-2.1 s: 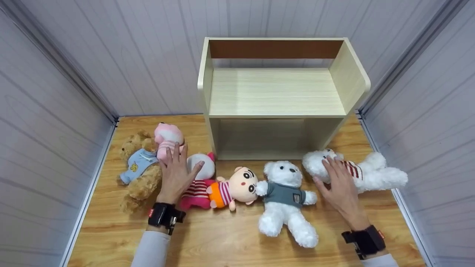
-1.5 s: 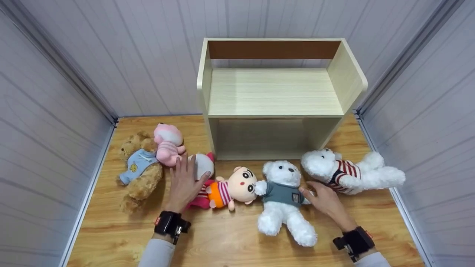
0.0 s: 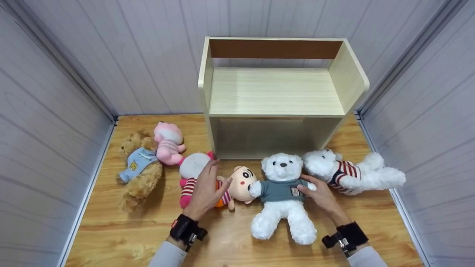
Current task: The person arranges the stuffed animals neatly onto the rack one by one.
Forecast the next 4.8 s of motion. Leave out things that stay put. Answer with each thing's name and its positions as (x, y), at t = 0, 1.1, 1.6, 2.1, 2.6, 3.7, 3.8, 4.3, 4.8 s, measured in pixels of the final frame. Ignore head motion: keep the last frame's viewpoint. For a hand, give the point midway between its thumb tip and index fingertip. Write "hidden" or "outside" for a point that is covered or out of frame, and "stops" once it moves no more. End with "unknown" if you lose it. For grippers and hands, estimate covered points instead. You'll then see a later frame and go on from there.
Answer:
white teddy bear in gray-green sweater: (282, 193) (269, 173) (266, 170) (265, 169) (269, 170) (288, 129) stops
left hand: (225, 172) (254, 172) (255, 173) (254, 173) (251, 171) (240, 171) stops
right hand: (297, 180) (286, 158) (281, 160) (273, 165) (274, 166) (293, 126) (294, 124) (296, 120) (297, 120)

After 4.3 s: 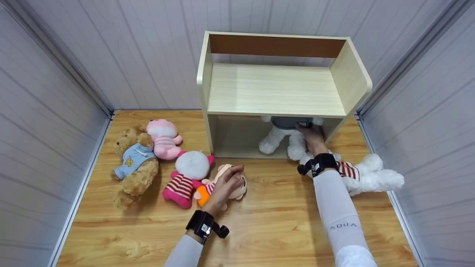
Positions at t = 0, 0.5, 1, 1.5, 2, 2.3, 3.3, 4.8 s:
left hand: (239, 171) (239, 172) (240, 172) (254, 160) (262, 150) (264, 150) (269, 155) (247, 149)
right hand: (295, 119) (296, 119) (295, 126) (294, 137) (291, 147) (292, 145) (295, 145) (333, 152)

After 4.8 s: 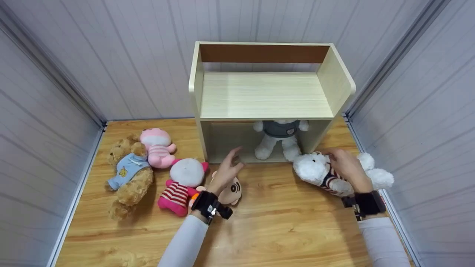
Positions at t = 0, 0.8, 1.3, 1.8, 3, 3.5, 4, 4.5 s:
white teddy bear in red-striped sweater: (335, 178) (335, 178) (336, 176) (337, 176) (334, 179) (324, 178) (306, 177) (290, 176)
left hand: (241, 154) (234, 157) (234, 157) (234, 158) (233, 160) (235, 160) (253, 158) (264, 158)
right hand: (324, 153) (323, 161) (317, 170) (318, 173) (317, 172) (307, 172) (291, 172) (277, 170)

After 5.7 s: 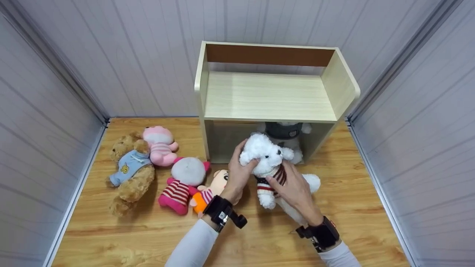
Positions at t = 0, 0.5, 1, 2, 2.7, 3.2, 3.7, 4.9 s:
white teddy bear in red-striped sweater: (274, 177) (268, 179) (263, 180) (263, 177) (264, 160) (254, 154) (245, 153) (249, 137)
left hand: (251, 148) (247, 143) (246, 141) (243, 146) (249, 159) (247, 158) (234, 156) (236, 158)
right hand: (272, 165) (288, 162) (277, 170) (268, 173) (270, 160) (261, 155) (250, 158) (256, 136)

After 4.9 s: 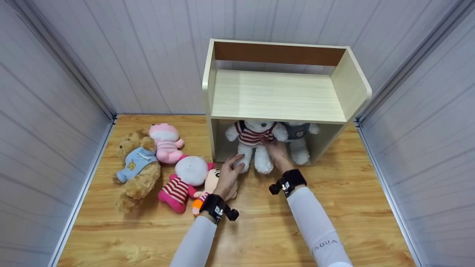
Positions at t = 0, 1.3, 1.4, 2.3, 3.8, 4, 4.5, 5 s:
left hand: (241, 157) (240, 158) (240, 158) (241, 158) (245, 159) (245, 158) (241, 157) (229, 155)
right hand: (262, 135) (263, 134) (263, 133) (256, 155) (263, 156) (264, 156) (267, 158) (270, 157)

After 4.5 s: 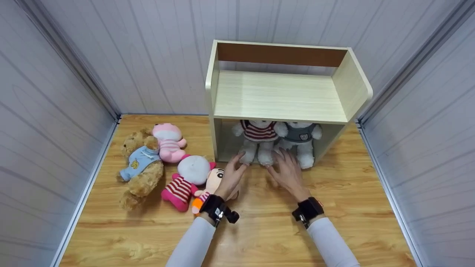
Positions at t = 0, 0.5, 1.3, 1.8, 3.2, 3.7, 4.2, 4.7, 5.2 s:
brown teddy bear in blue shirt: (142, 165) (142, 165) (142, 165) (142, 165) (139, 161) (135, 157) (144, 147) (167, 150) (192, 156)
left hand: (243, 157) (231, 154) (178, 142) (150, 141) (137, 161) (131, 158) (143, 149) (168, 151) (191, 158)
right hand: (268, 158) (272, 157) (276, 156) (276, 158) (275, 160) (276, 160) (273, 158) (268, 157) (257, 159)

